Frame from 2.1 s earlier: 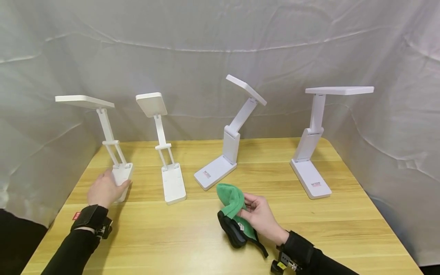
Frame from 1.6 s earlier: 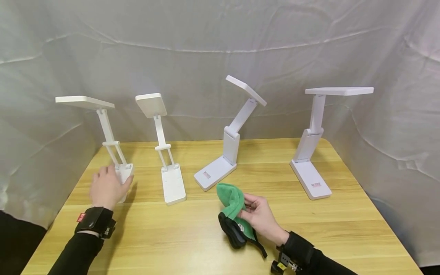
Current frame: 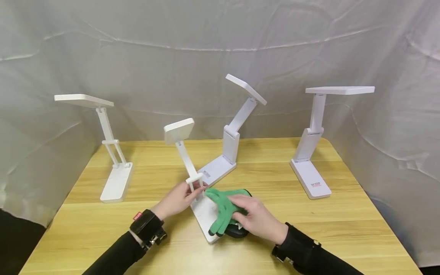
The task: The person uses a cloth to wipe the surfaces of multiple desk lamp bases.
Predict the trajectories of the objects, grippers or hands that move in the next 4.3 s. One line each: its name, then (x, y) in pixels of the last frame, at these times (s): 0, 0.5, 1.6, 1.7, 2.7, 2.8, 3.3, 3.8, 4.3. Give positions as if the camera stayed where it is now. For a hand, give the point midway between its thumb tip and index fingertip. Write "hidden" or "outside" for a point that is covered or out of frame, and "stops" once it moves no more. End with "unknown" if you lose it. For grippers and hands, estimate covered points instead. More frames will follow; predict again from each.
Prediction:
white folding desk lamp: (192, 171) (201, 168) stops
green and black cloth: (228, 212) (220, 231) (222, 227) (221, 228) (231, 223) (230, 221) (227, 226) (224, 224) (222, 217)
right hand: (226, 207) (214, 234) (214, 225) (214, 226) (223, 223) (222, 219) (219, 225) (215, 224) (213, 216)

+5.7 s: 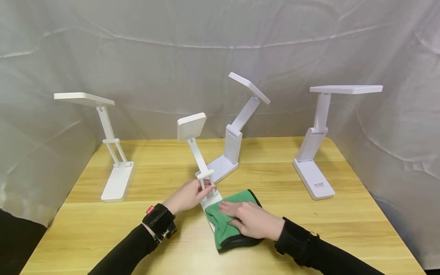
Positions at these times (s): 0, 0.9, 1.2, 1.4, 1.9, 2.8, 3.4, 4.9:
green and black cloth: (232, 220) (224, 220) (230, 229) (241, 233) (229, 216) (231, 215) (231, 214) (239, 228)
right hand: (224, 217) (214, 218) (222, 229) (230, 227) (223, 202) (224, 202) (223, 202) (230, 214)

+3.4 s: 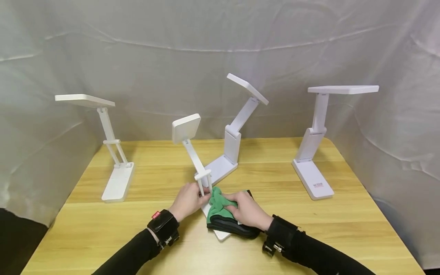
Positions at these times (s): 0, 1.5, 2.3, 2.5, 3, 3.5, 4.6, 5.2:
green and black cloth: (230, 214) (237, 228) (240, 232) (234, 221) (242, 232) (239, 235) (243, 232) (246, 220)
right hand: (222, 202) (229, 214) (231, 216) (227, 208) (233, 218) (230, 228) stops

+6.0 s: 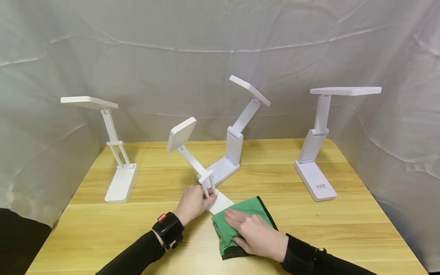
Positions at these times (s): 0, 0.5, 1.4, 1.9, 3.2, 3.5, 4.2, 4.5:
white folding desk lamp: (201, 170) (195, 183) (196, 189) (195, 185) stops
green and black cloth: (243, 227) (252, 213) (242, 213) (250, 212) (249, 208) (244, 209) (249, 211) (240, 211)
left hand: (216, 197) (215, 203) (215, 206) (214, 200) (213, 205) stops
right hand: (230, 229) (240, 220) (229, 214) (236, 206) (236, 208) (231, 206) (233, 207) (228, 209)

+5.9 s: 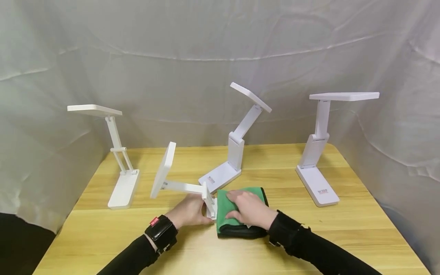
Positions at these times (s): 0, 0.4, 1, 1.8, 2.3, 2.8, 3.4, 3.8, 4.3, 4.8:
green and black cloth: (241, 213) (254, 211) (241, 213) (244, 218) (255, 219) (249, 217) (244, 219) (253, 224) (252, 219) (245, 219)
right hand: (227, 207) (241, 208) (228, 207) (232, 207) (240, 207) (238, 206) (235, 209) (240, 211) (238, 207) (235, 209)

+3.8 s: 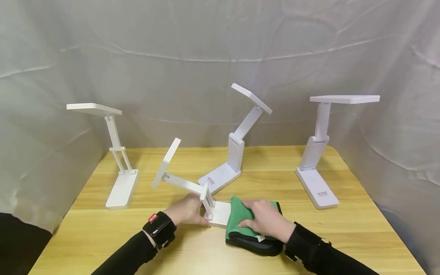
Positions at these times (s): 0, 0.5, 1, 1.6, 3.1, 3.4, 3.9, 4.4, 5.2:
white folding desk lamp: (197, 189) (197, 189) (197, 189) (198, 190) (197, 189) (198, 188) (194, 184) (194, 180) (193, 177)
green and black cloth: (252, 225) (251, 221) (244, 220) (241, 225) (242, 221) (252, 230) (242, 236) (229, 226) (230, 226)
left hand: (213, 213) (213, 214) (213, 214) (213, 213) (213, 214) (213, 212) (210, 210) (205, 207) (205, 205)
right hand: (239, 212) (238, 209) (234, 210) (230, 213) (236, 210) (237, 217) (231, 227) (215, 214) (216, 211)

